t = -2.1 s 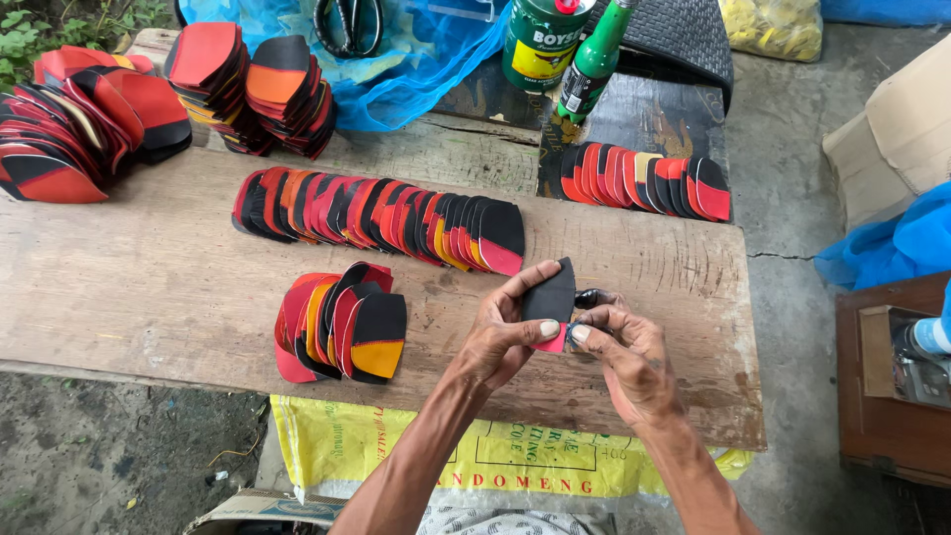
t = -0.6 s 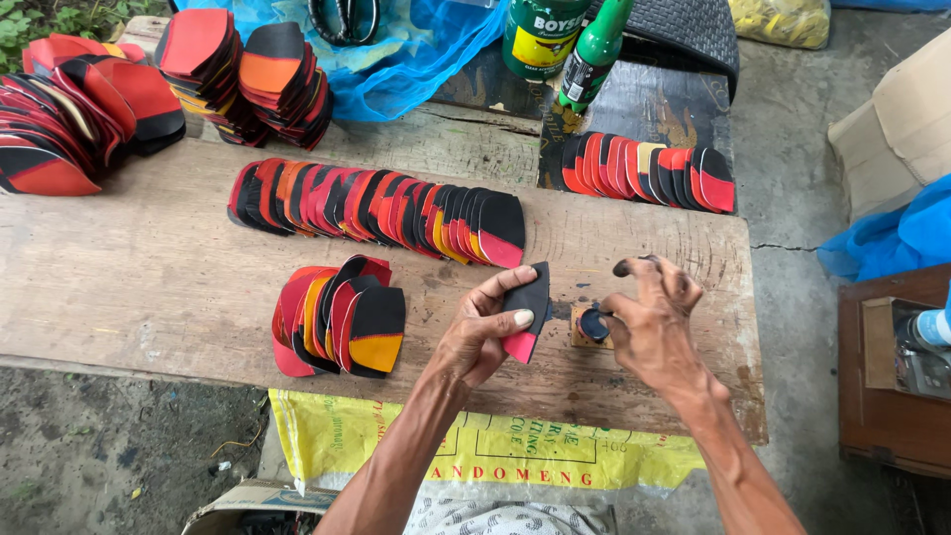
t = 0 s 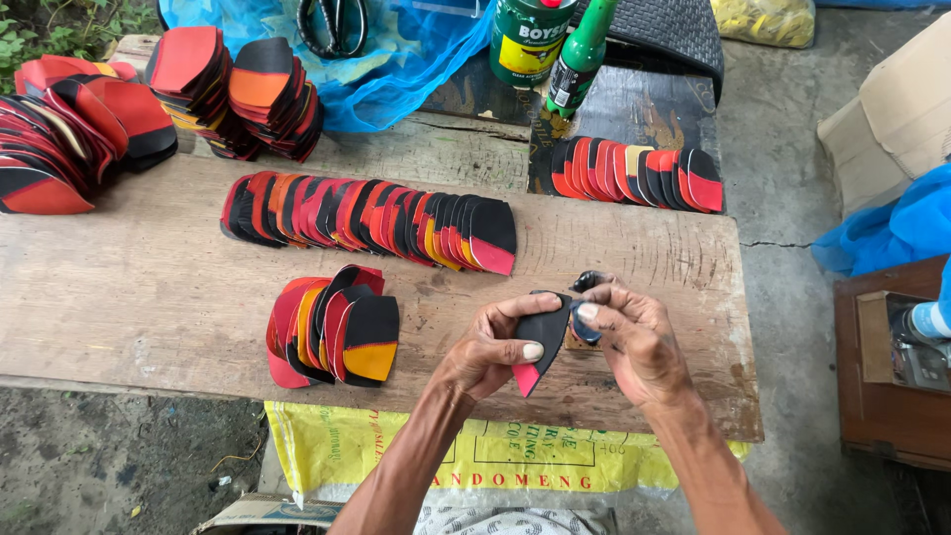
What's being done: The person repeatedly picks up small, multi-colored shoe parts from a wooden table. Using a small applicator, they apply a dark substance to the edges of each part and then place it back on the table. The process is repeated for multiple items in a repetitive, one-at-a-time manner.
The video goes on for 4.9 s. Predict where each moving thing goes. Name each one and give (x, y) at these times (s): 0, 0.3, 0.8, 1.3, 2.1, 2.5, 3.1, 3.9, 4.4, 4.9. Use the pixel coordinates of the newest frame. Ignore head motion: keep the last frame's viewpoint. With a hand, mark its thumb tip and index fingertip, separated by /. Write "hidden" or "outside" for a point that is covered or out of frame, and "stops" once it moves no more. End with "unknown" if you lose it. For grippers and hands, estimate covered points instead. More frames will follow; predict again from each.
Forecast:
small dark-stained applicator: (575, 306) (580, 298) (568, 318) (573, 311) (555, 331) (555, 333) (609, 316) (588, 313) stops
black shoe part with pink corner: (539, 339) (541, 345) (540, 331) (543, 331) (540, 309) (538, 302) (509, 229) (499, 235) stops
left hand: (534, 357)/(552, 306) (533, 365)/(555, 315) (535, 348)/(551, 295) (540, 346)/(556, 295) (538, 332)/(548, 270) (538, 329)/(541, 262) (507, 239)/(506, 195) (485, 249)/(485, 206) (487, 238)/(448, 184) (472, 233)/(467, 212)
right hand: (591, 315)/(584, 307) (600, 305)/(594, 296) (582, 326)/(577, 317) (585, 318)/(582, 312) (565, 338)/(565, 332) (562, 338)/(561, 333) (613, 325)/(617, 321) (605, 319)/(592, 315) (596, 334)/(590, 321) (602, 337)/(595, 321)

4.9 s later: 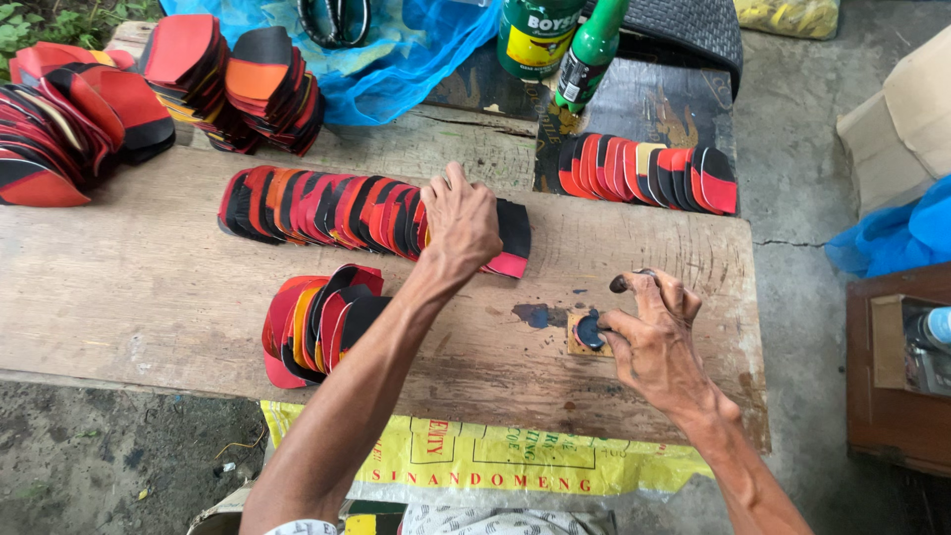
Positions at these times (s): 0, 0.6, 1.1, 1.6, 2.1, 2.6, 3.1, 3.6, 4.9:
small dark-stained applicator: (597, 325) (607, 328) (586, 285) (563, 299) (539, 316) (540, 320) (585, 322) (595, 324) (588, 321)
black shoe part with pink corner: (508, 238) (546, 219) (547, 235) (549, 238) (551, 238) (544, 234) stops
small bunch of multicolored shoe parts: (499, 236) (533, 221) (537, 237) (538, 241) (541, 240) (531, 237) stops
black shoe part with yellow corner: (364, 318) (364, 318) (364, 318) (364, 318) (364, 318) (363, 346) (379, 327) (384, 320) (568, 310)
left hand: (478, 232)/(473, 210) (526, 221)/(503, 170) (514, 217)/(517, 190) (540, 236)/(522, 192) (520, 229)/(521, 198) (365, 340)/(369, 280) (378, 326)/(386, 298) (383, 321)/(382, 255) (567, 326)/(571, 282)
right hand: (610, 344)/(603, 327) (616, 346)/(609, 327) (595, 296)/(588, 288) (563, 310)/(564, 303) (548, 323)/(541, 311) (547, 331)/(539, 321) (597, 332)/(591, 325) (608, 336)/(598, 322) (598, 333)/(598, 326)

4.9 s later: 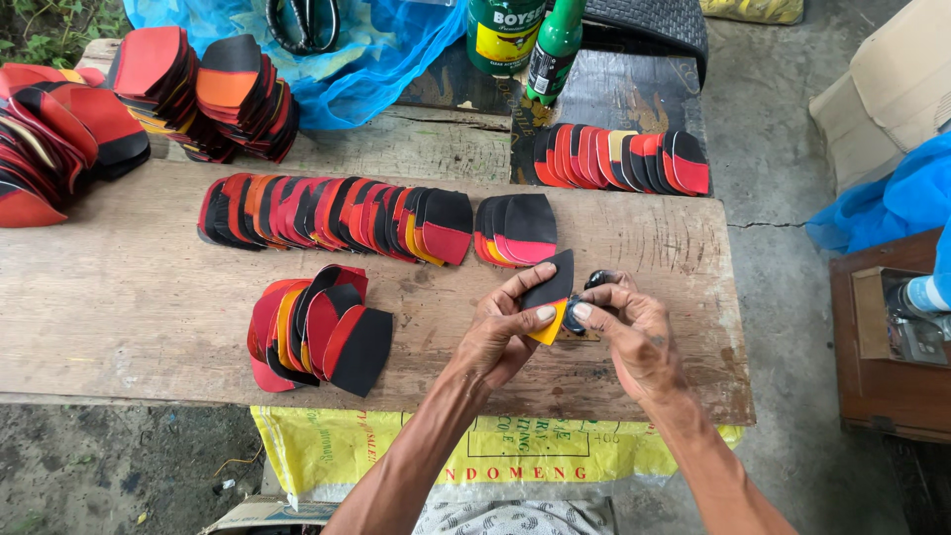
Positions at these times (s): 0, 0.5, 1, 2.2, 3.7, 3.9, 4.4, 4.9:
small dark-stained applicator: (571, 306) (560, 326) (560, 330) (581, 295) (565, 317) (551, 346) (592, 313) (579, 304)
black shoe part with yellow corner: (548, 296) (545, 289) (545, 286) (542, 329) (542, 301) (537, 291) (546, 225) (537, 227)
left hand: (550, 312)/(553, 270) (547, 303)/(546, 261) (546, 300)/(544, 258) (543, 338)/(552, 298) (547, 319)/(546, 267) (542, 306)/(535, 253) (539, 224)/(539, 189) (507, 230)/(497, 193)
right hand: (581, 318)/(580, 311) (564, 337)/(565, 330) (564, 340)/(567, 331) (591, 305)/(590, 298) (573, 328)/(573, 321) (556, 359)/(557, 352) (588, 325)/(597, 309) (595, 311)/(583, 307)

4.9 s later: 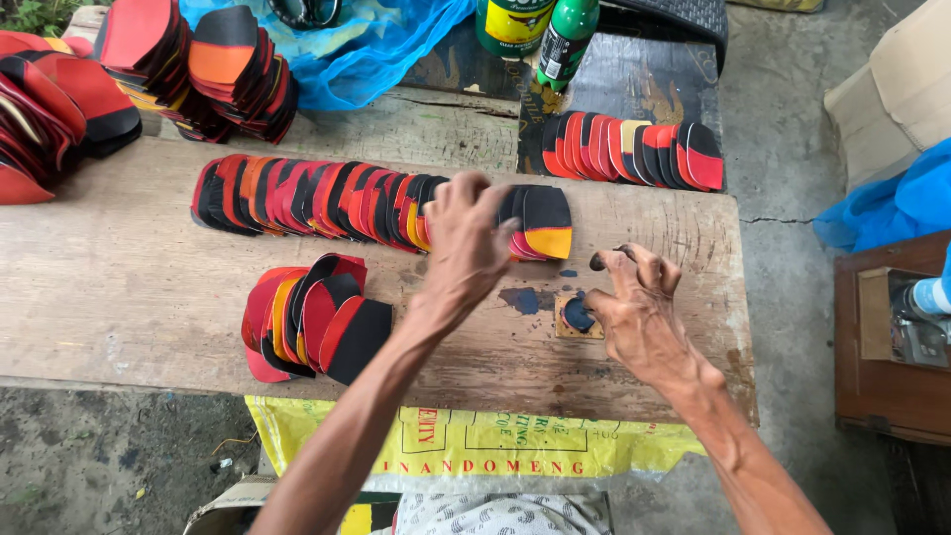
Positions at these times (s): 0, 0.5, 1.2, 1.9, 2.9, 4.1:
small dark-stained applicator: (587, 305) (579, 308) (600, 305) (578, 308) (561, 345) (596, 298)
black shoe part with orange-red side: (357, 337) (376, 325) (514, 312) (552, 305) (547, 295) (551, 336)
left hand: (516, 225)/(507, 186) (358, 336)/(371, 307) (518, 310)/(517, 276) (553, 323)/(560, 263) (547, 311)/(552, 255) (548, 354)/(567, 305)
right hand: (604, 312)/(592, 307) (596, 317)/(585, 309) (600, 316)/(605, 301) (591, 320)/(588, 312) (568, 360)/(572, 350) (605, 308)/(606, 302)

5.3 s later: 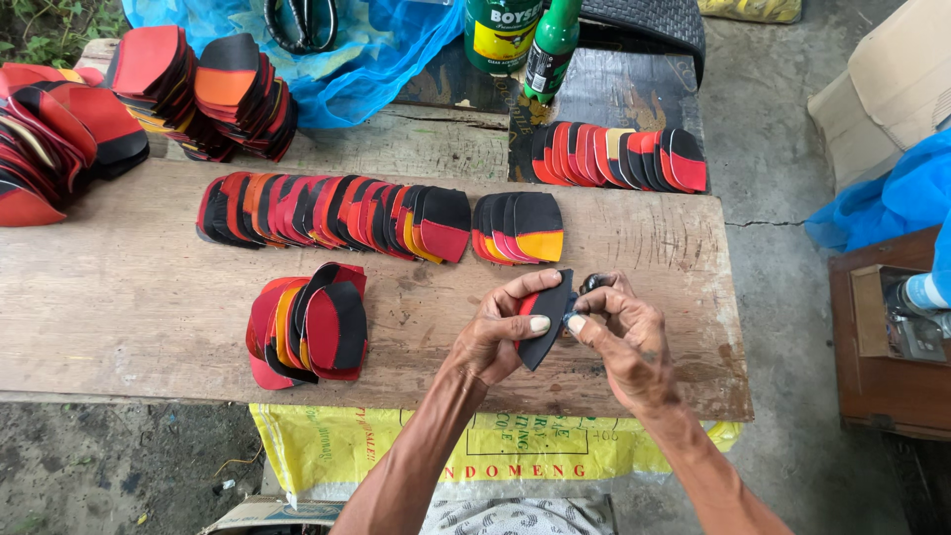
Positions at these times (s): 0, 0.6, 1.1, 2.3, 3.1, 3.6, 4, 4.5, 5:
small dark-stained applicator: (568, 318) (555, 332) (590, 310) (557, 275) (534, 304) (520, 312) (531, 308) (526, 320) (519, 343)
black shoe part with orange-red side: (542, 317) (537, 294) (539, 231) stops
half red, half black shoe part: (334, 325) (334, 325) (334, 325) (346, 324) (358, 329) (415, 326) (485, 309) (496, 300) (491, 296)
left hand: (541, 329)/(555, 279) (541, 300)/(541, 258) (531, 237)/(530, 198) (345, 338)/(349, 274) (371, 324)/(370, 292) (417, 310)/(398, 288) (495, 318)/(494, 275) (503, 321)/(510, 261) (496, 312)/(501, 260)
right hand: (575, 329)/(577, 322) (559, 340)/(561, 332) (594, 325)/(603, 306) (564, 278)/(561, 271) (544, 312)/(535, 304) (526, 316)/(521, 311) (544, 313)/(544, 305) (533, 328)/(531, 319) (527, 357)/(525, 347)

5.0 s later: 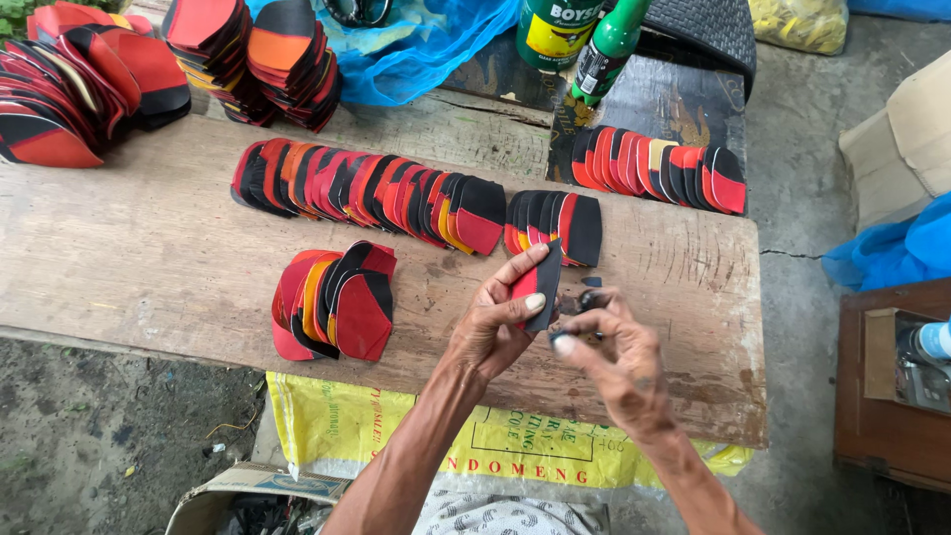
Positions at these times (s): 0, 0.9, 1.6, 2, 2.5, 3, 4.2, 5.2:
small dark-stained applicator: (556, 337) (557, 330) (583, 288) (597, 285) (590, 287) (588, 293) (648, 290) (586, 283)
half red, half black shoe part: (536, 287) (541, 302) (548, 323) (550, 326) (546, 330) (543, 327) (599, 221) (591, 224)
left hand: (536, 303)/(543, 253) (544, 309)/(553, 263) (543, 336)/(562, 282) (543, 343)/(565, 289) (540, 349)/(564, 295) (536, 344)/(559, 289) (591, 223)/(596, 182) (435, 257)/(430, 216)
right hand: (562, 352)/(562, 341) (561, 341)/(562, 334) (591, 299)/(592, 291) (605, 296)/(602, 290) (596, 296)/(597, 290) (596, 302)/(595, 298) (651, 300)/(658, 286) (592, 292)/(592, 284)

